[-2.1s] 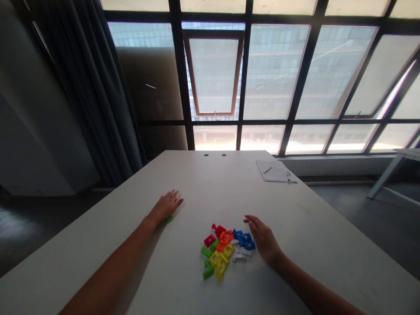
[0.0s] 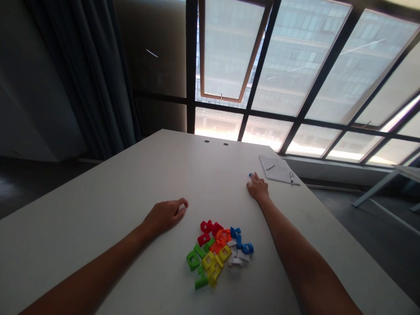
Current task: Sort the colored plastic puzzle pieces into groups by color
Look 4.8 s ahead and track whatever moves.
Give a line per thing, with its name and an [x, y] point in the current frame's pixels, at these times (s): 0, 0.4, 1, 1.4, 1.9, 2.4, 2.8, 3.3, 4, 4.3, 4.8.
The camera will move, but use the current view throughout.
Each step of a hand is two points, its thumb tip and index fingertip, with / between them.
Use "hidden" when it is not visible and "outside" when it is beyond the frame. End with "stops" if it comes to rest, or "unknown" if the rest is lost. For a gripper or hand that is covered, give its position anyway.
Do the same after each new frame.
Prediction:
blue plastic puzzle piece: [235, 232] [235, 232] [234, 233] [240, 204] [250, 193] [249, 178] stops
blue plastic puzzle piece: [247, 249] [247, 249] [247, 249] [247, 249] [247, 249] [247, 249] [247, 249] [247, 249] [243, 237] [246, 224] [253, 212]
right hand: [249, 183]/[251, 175] [246, 196]/[242, 192] [235, 233]/[233, 230] [242, 203]/[242, 202] [251, 196]/[251, 195] [247, 183]/[250, 178] [249, 186]/[253, 181] [251, 237]/[245, 231] [246, 239]/[241, 239] [249, 223]/[247, 223] [256, 209]/[253, 211]

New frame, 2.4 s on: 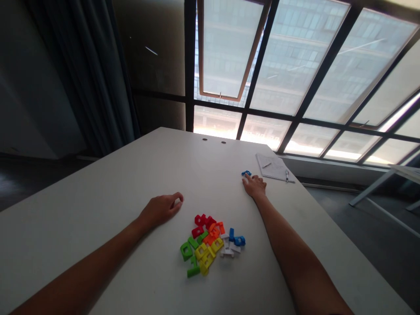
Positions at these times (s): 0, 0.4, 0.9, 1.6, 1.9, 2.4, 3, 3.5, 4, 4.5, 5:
blue plastic puzzle piece: [240, 241] [240, 241] [240, 241] [236, 229] [239, 217] [246, 206] [246, 176] stops
blue plastic puzzle piece: [232, 234] [232, 234] [232, 234] [232, 234] [232, 234] [232, 234] [232, 234] [232, 234] [232, 234] [229, 226] [238, 188]
right hand: [243, 179]/[246, 174] [245, 182]/[249, 178] [244, 230]/[238, 224] [238, 231]/[234, 231] [242, 217]/[241, 216] [250, 203]/[248, 206] [247, 177]/[247, 178] [248, 180]/[247, 179] [242, 208]/[237, 203] [237, 229]/[226, 226] [237, 200]/[238, 187]

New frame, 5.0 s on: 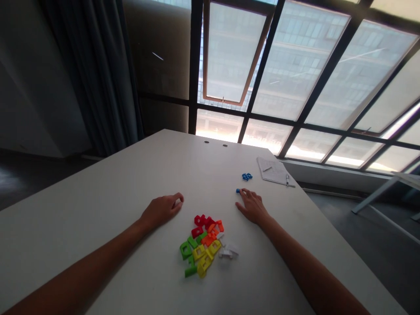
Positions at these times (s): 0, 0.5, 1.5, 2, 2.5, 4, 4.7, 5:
blue plastic puzzle piece: [239, 191] [238, 177] stops
white plastic puzzle piece: [233, 251] [233, 251] [233, 251] [233, 251] [232, 248] [251, 191] stops
white plastic puzzle piece: [226, 254] [226, 254] [226, 254] [226, 254] [226, 254] [226, 254] [226, 246] [235, 229]
right hand: [237, 203]/[239, 190] [236, 184]/[240, 177] [241, 188]/[240, 184] [241, 221]/[235, 213] [237, 252]/[234, 251] [251, 198]/[253, 189] [229, 253]/[226, 246] [239, 229]/[237, 229]

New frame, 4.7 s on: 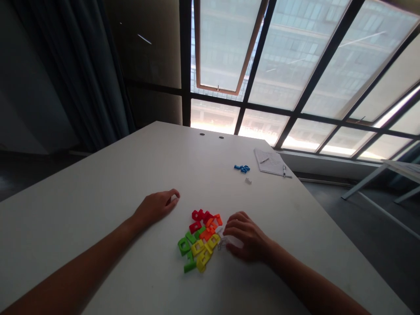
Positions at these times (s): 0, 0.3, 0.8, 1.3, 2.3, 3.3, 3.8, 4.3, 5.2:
white plastic puzzle piece: [225, 241] [234, 223] [249, 203] [248, 191] [247, 183] stops
white plastic puzzle piece: [219, 230] [219, 230] [219, 230] [219, 230] [224, 224] [246, 190] [246, 185] stops
orange plastic puzzle piece: [218, 220] [218, 220] [218, 220] [218, 220] [218, 220] [218, 220] [218, 220] [218, 220] [223, 180]
right hand: [228, 247]/[224, 240] [238, 222]/[236, 222] [253, 204]/[250, 204] [248, 199]/[248, 190] [229, 227]/[227, 226] [249, 196]/[246, 191] [246, 196]/[244, 187] [233, 213]/[225, 208] [222, 193]/[223, 181]

